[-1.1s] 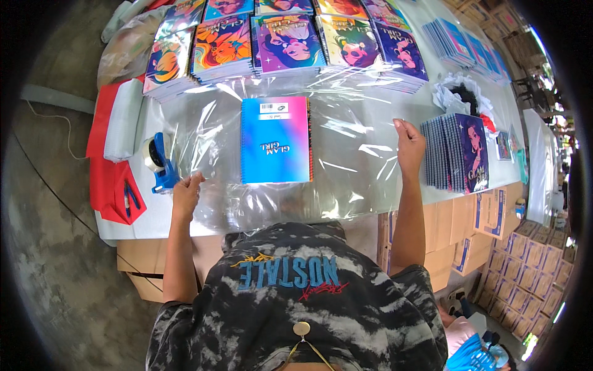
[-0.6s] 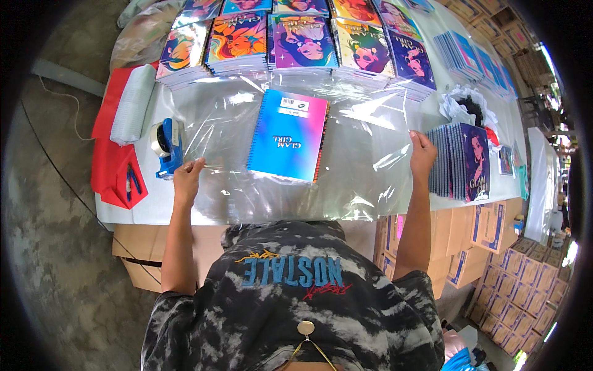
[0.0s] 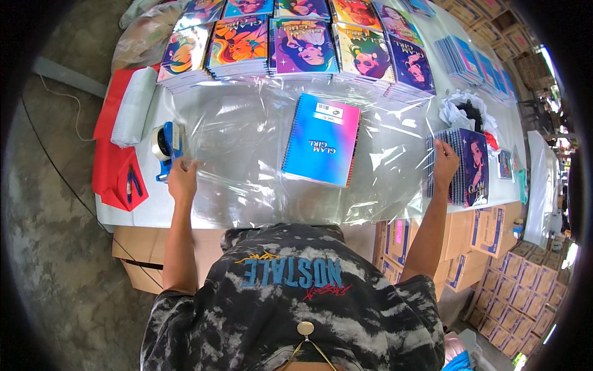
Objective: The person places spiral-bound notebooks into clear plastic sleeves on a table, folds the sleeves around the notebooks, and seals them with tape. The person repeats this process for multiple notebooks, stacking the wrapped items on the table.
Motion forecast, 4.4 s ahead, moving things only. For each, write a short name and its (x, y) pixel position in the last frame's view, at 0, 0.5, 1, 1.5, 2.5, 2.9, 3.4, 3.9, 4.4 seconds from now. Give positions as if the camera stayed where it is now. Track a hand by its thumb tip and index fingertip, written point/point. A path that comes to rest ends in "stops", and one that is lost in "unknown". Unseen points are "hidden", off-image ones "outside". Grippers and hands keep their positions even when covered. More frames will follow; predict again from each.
clear plastic sheet: (306, 152) (307, 150) (305, 148) (306, 147) (293, 147) (289, 150) (276, 149) (282, 148) (293, 152)
stack of spiral notebooks with blue-pink top cover: (322, 140) (322, 140) (322, 139) (321, 139) (283, 149) (283, 151) (283, 149) (309, 151) (313, 157)
left hand: (199, 160)/(191, 160) (280, 134)/(269, 129) (277, 131)/(269, 122) (281, 131)/(274, 137) (215, 148)/(215, 157) (217, 151)/(217, 161) (221, 152)/(220, 160) (221, 152)/(220, 161) (248, 141)/(247, 129)
right hand: (437, 141)/(438, 140) (436, 144)/(437, 143) (433, 141)/(433, 139) (432, 145)/(433, 143) (393, 128)/(392, 126) (389, 138)/(395, 138) (230, 184)/(240, 168) (256, 183)/(263, 168) (364, 133)/(364, 126)

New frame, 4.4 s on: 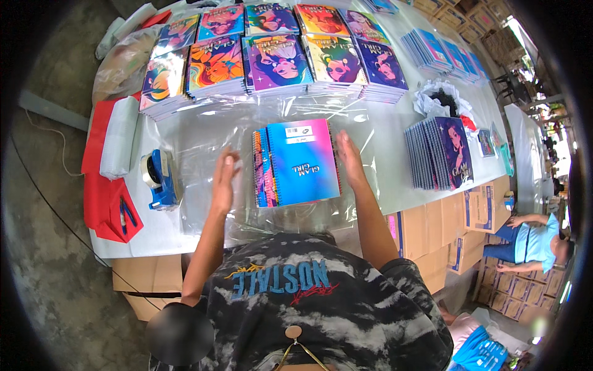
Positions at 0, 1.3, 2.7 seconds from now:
left hand: (232, 160)/(229, 149) (201, 173)/(196, 175) (217, 191)/(218, 185)
right hand: (340, 136)/(340, 129) (345, 159)/(355, 161) (354, 169)/(372, 161)

